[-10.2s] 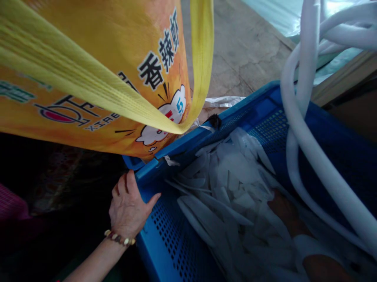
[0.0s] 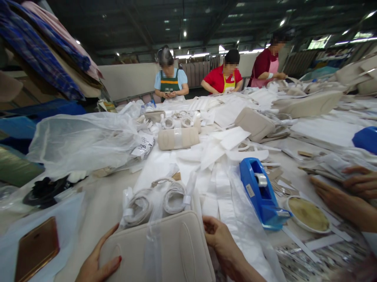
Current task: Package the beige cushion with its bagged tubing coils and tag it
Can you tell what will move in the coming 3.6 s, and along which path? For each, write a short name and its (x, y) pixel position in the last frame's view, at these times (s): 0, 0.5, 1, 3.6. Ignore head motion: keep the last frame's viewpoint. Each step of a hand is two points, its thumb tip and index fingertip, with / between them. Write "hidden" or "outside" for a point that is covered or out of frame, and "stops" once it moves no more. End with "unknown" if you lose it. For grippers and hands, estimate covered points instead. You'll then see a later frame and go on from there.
beige cushion with bagged tubing coils: (156, 249) (150, 249) (160, 254) (176, 210)
right hand: (195, 236)/(197, 224) (189, 235)/(193, 228) (201, 243)/(206, 238) (127, 220)/(123, 213)

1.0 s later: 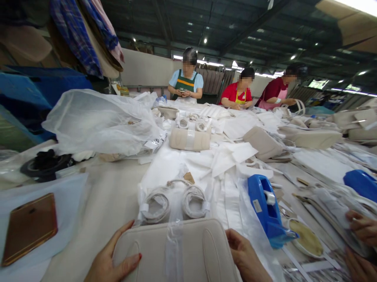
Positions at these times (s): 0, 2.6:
beige cushion with bagged tubing coils: (174, 252) (187, 211)
left hand: (136, 244)/(132, 223) (226, 173)/(220, 166)
right hand: (217, 248)/(220, 244) (142, 212)/(139, 204)

